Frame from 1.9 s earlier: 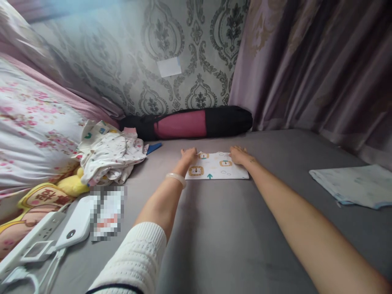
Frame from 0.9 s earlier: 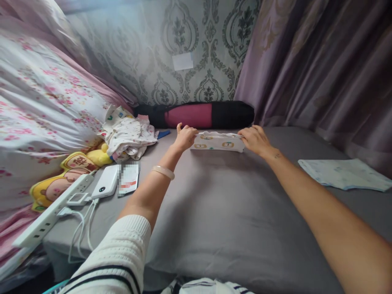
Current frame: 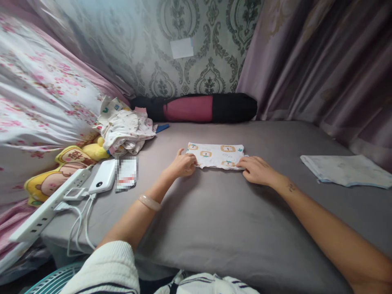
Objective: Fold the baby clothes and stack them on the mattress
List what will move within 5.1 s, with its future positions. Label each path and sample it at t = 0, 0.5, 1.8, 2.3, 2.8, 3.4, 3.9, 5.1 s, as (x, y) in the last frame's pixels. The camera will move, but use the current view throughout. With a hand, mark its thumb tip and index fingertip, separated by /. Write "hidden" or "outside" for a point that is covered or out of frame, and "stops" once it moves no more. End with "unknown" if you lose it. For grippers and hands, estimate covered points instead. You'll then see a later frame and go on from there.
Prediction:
left hand: (193, 166)/(196, 167) (212, 151)/(211, 147) (205, 150)/(198, 146) (202, 149)/(196, 145) (204, 151)/(199, 147) (212, 154)/(207, 148) (214, 155)/(210, 149) (198, 149)/(198, 149)
right hand: (245, 170)/(236, 167) (218, 153)/(217, 147) (231, 152)/(234, 148) (232, 151)/(235, 146) (228, 152)/(230, 148) (223, 155)/(223, 148) (218, 155)/(218, 149) (207, 154)/(209, 148)

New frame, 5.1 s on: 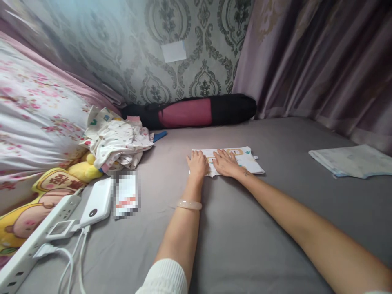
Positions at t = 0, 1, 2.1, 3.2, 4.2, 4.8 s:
left hand: (204, 156)/(202, 155) (188, 157)/(191, 154) (181, 152)/(183, 149) (186, 153)/(188, 149) (201, 157)/(204, 155) (209, 158)/(208, 156)
right hand: (213, 160)/(213, 153) (198, 160)/(199, 153) (190, 161)/(191, 154) (193, 163)/(192, 155) (210, 158)/(209, 151) (214, 157)/(213, 151)

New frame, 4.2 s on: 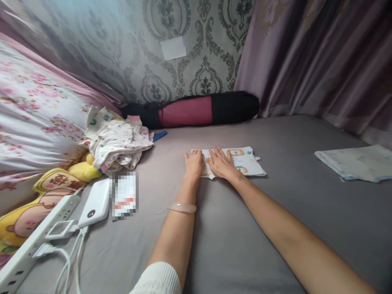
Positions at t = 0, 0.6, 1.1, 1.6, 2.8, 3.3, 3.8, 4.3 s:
left hand: (201, 158)/(204, 155) (209, 158)/(208, 157) (213, 159)/(210, 156) (213, 159)/(210, 157) (213, 160)/(211, 157) (212, 160)/(211, 157) (197, 155)/(193, 154) (196, 161)/(191, 164)

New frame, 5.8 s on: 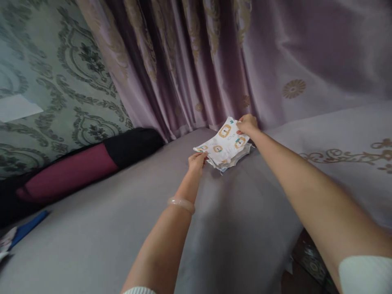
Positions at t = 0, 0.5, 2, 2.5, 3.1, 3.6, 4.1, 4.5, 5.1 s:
white lion-print baby garment: (224, 145) (226, 151) (196, 163) stops
left hand: (208, 152)/(208, 155) (212, 159)/(212, 162) (103, 247)/(104, 252) (59, 269)/(70, 267) outside outside unknown

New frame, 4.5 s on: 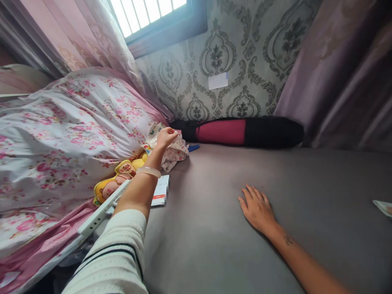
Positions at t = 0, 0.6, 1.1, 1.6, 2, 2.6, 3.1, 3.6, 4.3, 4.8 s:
cream long-sleeved baby shirt with small prints: (175, 143) (186, 126) (220, 137) (239, 158) (255, 167) (254, 169) (270, 185) (260, 179) (259, 170) (261, 159)
left hand: (177, 134)/(176, 134) (180, 115)/(177, 104) (212, 116)/(216, 103) (251, 133)/(257, 128) (276, 138)/(276, 137) (235, 143)/(238, 140) (237, 168)/(235, 167) (224, 159)/(223, 155) (235, 145)/(232, 147) (242, 146)/(235, 146)
right hand: (242, 198)/(242, 191) (242, 198)/(242, 191) (242, 198)/(242, 191) (246, 190)/(239, 187) (245, 197)/(241, 184) (283, 179)/(273, 174) (305, 180)/(296, 175) (312, 172)/(303, 172) (312, 151)/(305, 152) (310, 154)/(305, 156)

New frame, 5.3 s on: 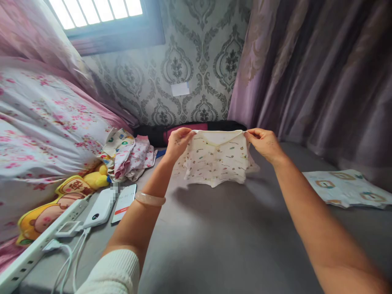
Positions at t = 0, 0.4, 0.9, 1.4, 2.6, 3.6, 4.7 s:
cream long-sleeved baby shirt with small prints: (217, 158) (217, 153) (214, 175) (213, 201) (212, 190) (212, 185) (211, 184)
left hand: (195, 132)/(195, 134) (192, 131)/(192, 132) (181, 146)/(178, 144) (193, 161)/(192, 164) (197, 162)/(197, 163) (189, 166)/(184, 172) (165, 176)/(163, 176)
right hand: (243, 132)/(241, 134) (243, 131)/(238, 132) (253, 146)/(249, 146) (234, 162)/(233, 164) (225, 163)/(225, 164) (241, 166)/(241, 173) (270, 180)/(268, 178)

